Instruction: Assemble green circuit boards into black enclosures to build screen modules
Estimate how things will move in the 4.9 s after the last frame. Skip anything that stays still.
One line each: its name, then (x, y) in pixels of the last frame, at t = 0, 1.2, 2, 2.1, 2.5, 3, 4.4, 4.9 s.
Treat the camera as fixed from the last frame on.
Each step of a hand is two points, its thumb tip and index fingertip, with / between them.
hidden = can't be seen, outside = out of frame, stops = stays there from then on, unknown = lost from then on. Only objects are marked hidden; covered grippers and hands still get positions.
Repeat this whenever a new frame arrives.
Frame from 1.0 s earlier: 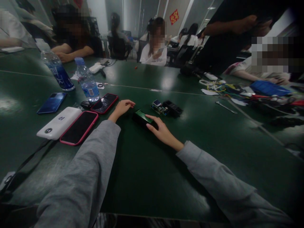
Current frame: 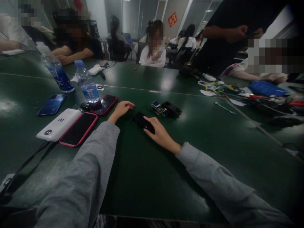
black plastic enclosure: (144, 123) (148, 122) (154, 111) (146, 117) (142, 122) stops
right hand: (146, 130)/(144, 117) (156, 118)/(152, 118) (155, 121)/(160, 109) (151, 125)/(155, 111) (147, 127)/(146, 120) (172, 112)/(174, 104) unknown

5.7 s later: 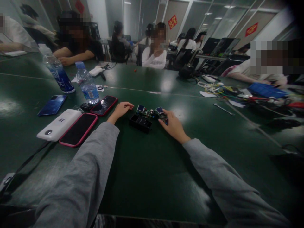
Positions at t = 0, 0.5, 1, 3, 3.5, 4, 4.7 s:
green circuit board with screen: (161, 114) (162, 115) (161, 115) hidden hidden (262, 153) (183, 134)

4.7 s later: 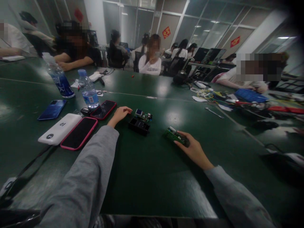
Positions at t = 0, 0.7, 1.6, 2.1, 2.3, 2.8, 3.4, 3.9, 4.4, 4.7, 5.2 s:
black plastic enclosure: hidden hidden hidden hidden hidden (190, 129) (159, 123) (160, 126) stops
green circuit board with screen: (177, 135) (180, 132) (210, 135) (205, 130) (203, 128) (199, 123) (165, 116) stops
right hand: (177, 142)/(178, 132) (180, 137)/(183, 129) (200, 138)/(205, 132) unknown

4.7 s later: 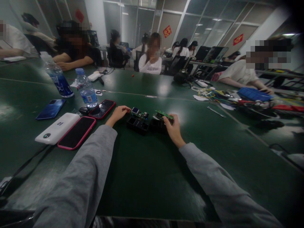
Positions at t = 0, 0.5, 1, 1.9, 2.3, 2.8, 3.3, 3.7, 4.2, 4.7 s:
right hand: (164, 118)/(168, 116) (164, 118)/(168, 116) (164, 118)/(168, 116) (164, 118)/(167, 116) (164, 118)/(167, 116) (164, 118)/(167, 116) (164, 118)/(167, 116) (164, 118)/(167, 116) (170, 116)/(172, 116) (174, 117)/(175, 118)

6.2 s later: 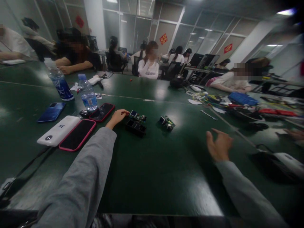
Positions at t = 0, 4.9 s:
green circuit board with screen: (167, 123) (244, 146)
right hand: (200, 130)/(200, 127) (238, 149)/(253, 142)

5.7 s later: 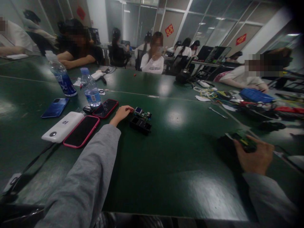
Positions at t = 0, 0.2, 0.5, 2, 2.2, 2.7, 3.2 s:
right hand: (233, 141)/(249, 135) (233, 142)/(248, 135) (241, 142)/(251, 137) (243, 143)/(252, 138) stops

